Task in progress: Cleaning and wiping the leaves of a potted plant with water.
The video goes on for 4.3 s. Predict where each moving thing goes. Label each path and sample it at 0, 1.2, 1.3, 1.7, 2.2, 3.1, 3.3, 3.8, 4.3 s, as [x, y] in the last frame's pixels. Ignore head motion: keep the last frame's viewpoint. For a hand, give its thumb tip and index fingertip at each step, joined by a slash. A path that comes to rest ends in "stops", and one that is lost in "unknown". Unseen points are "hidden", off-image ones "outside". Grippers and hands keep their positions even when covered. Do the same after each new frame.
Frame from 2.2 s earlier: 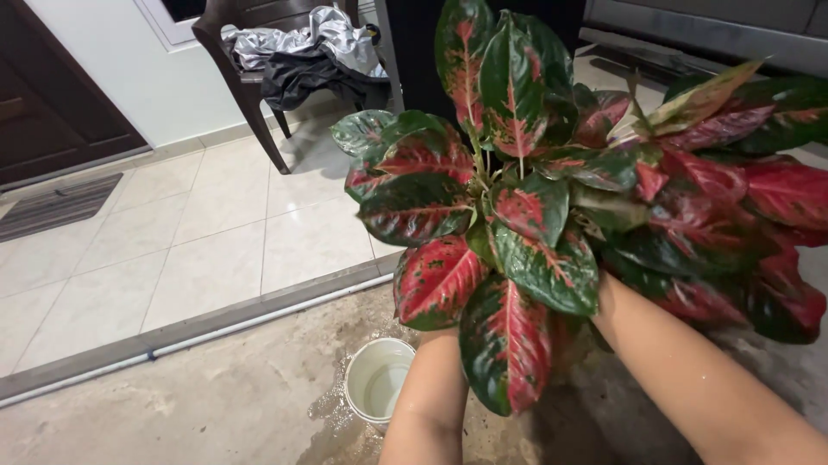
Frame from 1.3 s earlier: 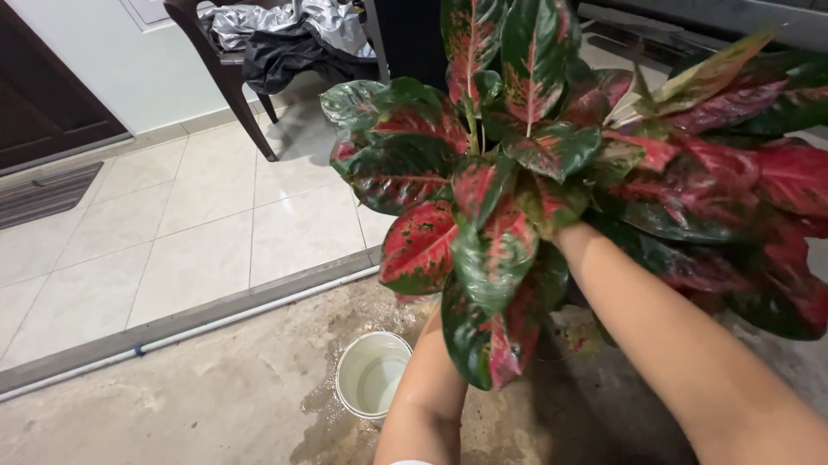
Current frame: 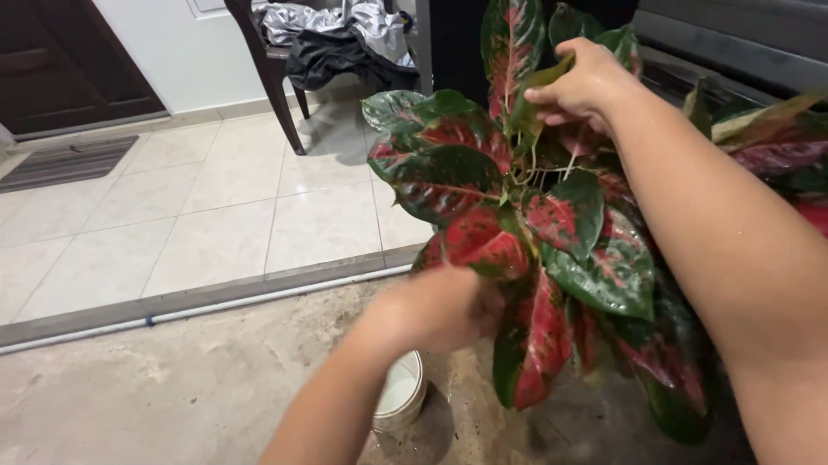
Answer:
red and green leafy potted plant: [550, 213] [562, 216] [558, 214] [576, 208] [574, 212] [582, 224] [581, 220] [582, 219] [574, 213]
left hand: [484, 322]/[491, 315] [511, 185]/[509, 185] [509, 180]/[508, 181] [666, 243]/[662, 198] [593, 288]/[606, 271] [584, 246]/[608, 208] [567, 306]/[589, 212] [530, 191]/[517, 194] [533, 195]/[528, 186]
right hand: [530, 95]/[549, 56] [660, 128]/[653, 117] [672, 144]/[661, 129] [677, 163]/[662, 145] [686, 127]/[683, 115] [667, 220]/[655, 201] [611, 289]/[620, 229] [674, 162]/[666, 144] [706, 165]/[674, 146]

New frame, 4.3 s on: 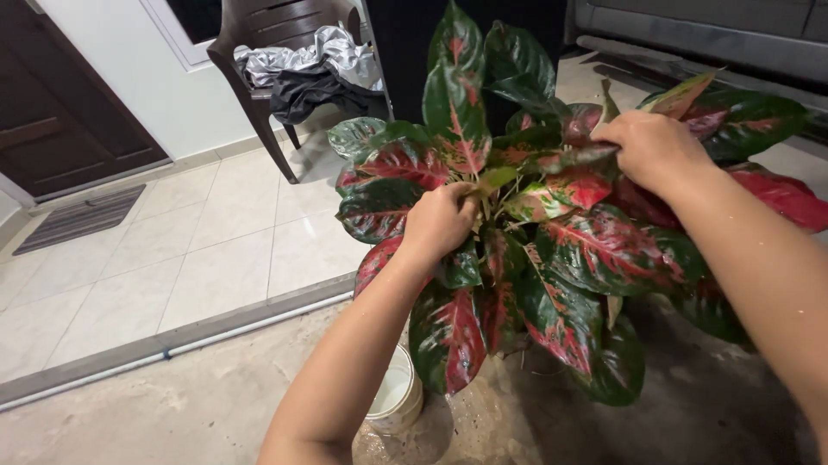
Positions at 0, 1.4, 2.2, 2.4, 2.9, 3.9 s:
red and green leafy potted plant: [517, 207] [539, 213] [540, 206] [541, 209] [550, 204] [514, 194]
left hand: [472, 195]/[471, 187] [570, 195]/[557, 187] [605, 180]/[598, 172] [614, 175]/[625, 130] [592, 218]/[579, 193] [555, 171]/[543, 147]
right hand: [628, 149]/[600, 136] [680, 272]/[685, 245] [590, 313]/[589, 259] [595, 309]/[596, 258] [645, 274]/[626, 249] [592, 159]/[607, 117]

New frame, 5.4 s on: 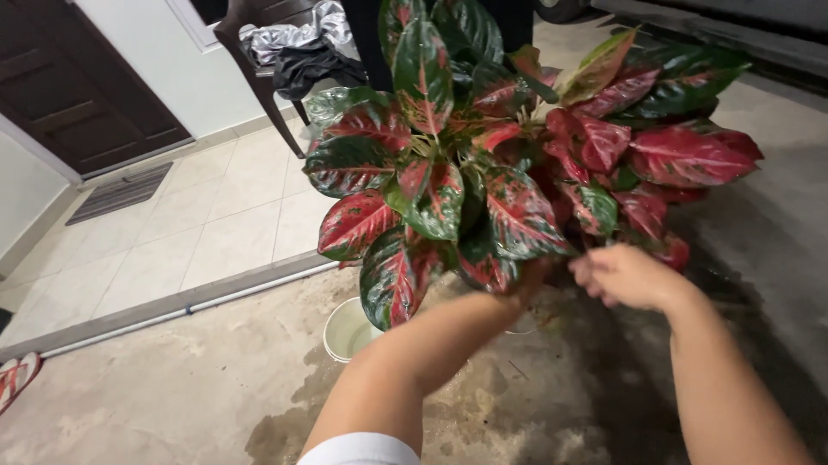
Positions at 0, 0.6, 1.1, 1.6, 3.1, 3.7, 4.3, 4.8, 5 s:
red and green leafy potted plant: [485, 161] [485, 146] [482, 147] [488, 146] [483, 145] [483, 160] [486, 144] [485, 156] [485, 156]
left hand: [547, 312]/[553, 295] [527, 167]/[528, 153] [505, 160]/[515, 135] [513, 173]/[525, 148] [536, 218]/[538, 206] [629, 368]/[633, 349] [498, 153]/[556, 125] [528, 144]/[543, 120] [541, 155]/[558, 126]
right hand: [585, 258]/[575, 260] [624, 232]/[667, 175] [583, 266]/[582, 234] [535, 261]/[533, 216] [680, 178]/[680, 168] [672, 188]/[651, 160] [672, 209]/[654, 206] [624, 237]/[618, 233] [570, 242]/[574, 239]

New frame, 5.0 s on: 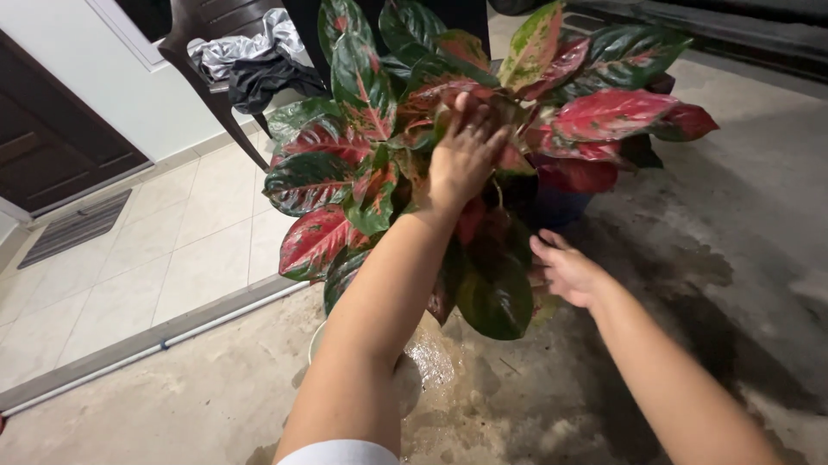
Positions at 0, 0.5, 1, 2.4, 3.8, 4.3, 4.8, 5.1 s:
red and green leafy potted plant: [437, 161] [443, 174] [445, 162] [440, 153] [415, 155] [426, 156] [424, 159] [431, 156]
left hand: [492, 155]/[505, 124] [559, 326]/[563, 293] [532, 319]/[543, 309] [476, 160]/[494, 126] [520, 208]/[528, 190] [532, 192]/[514, 166] [548, 189]/[535, 158] [590, 247]/[579, 192]
right hand: [532, 238]/[539, 233] [615, 177]/[558, 172] [644, 165]/[556, 150] [668, 162]/[603, 136] [588, 136]/[581, 135] [561, 172]/[560, 168] [596, 163]/[530, 163] [642, 160]/[577, 150]

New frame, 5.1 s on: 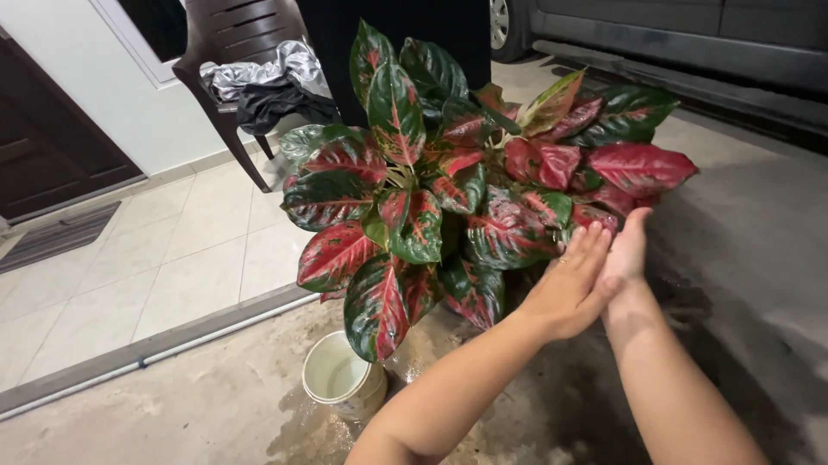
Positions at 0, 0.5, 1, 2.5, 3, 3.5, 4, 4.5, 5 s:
left hand: [613, 280]/[600, 229] [588, 192]/[580, 163] [631, 271]/[608, 223] [542, 212]/[548, 183] [534, 175]/[522, 169] [523, 183]/[509, 191] [552, 213]/[542, 201] [573, 274]/[563, 234] [531, 214]/[524, 193]
right hand: [652, 205]/[590, 191] [664, 194]/[581, 176] [666, 214]/[580, 207] [641, 191]/[629, 205] [603, 197]/[552, 211] [579, 195]/[528, 199] [595, 199]/[530, 190] [607, 208]/[542, 203] [564, 228]/[543, 223]

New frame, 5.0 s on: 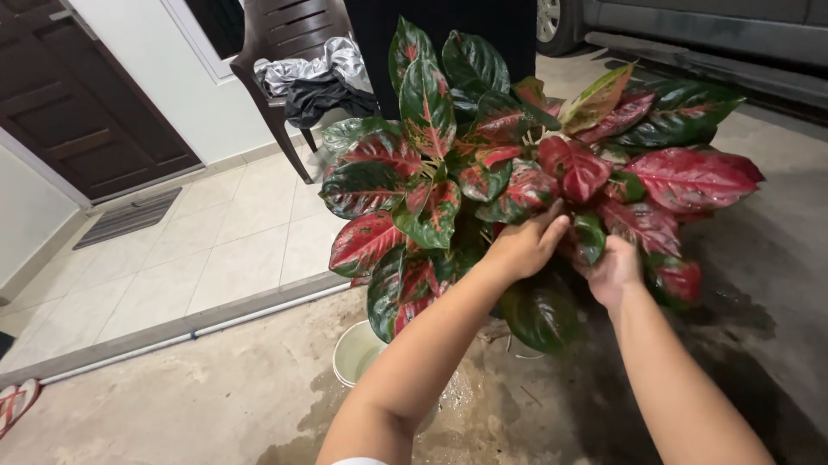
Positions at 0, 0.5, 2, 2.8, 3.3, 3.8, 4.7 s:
left hand: [564, 219]/[559, 198] [566, 242]/[574, 213] [571, 210]/[564, 205] [548, 229]/[555, 208] [569, 235]/[574, 209] [595, 270]/[587, 250] [514, 165]/[533, 165]
right hand: [604, 235]/[581, 229] [574, 238]/[547, 236] [565, 227]/[564, 235] [563, 224]/[545, 221] [582, 219]/[553, 210] [617, 216]/[564, 204] [609, 186]/[546, 198]

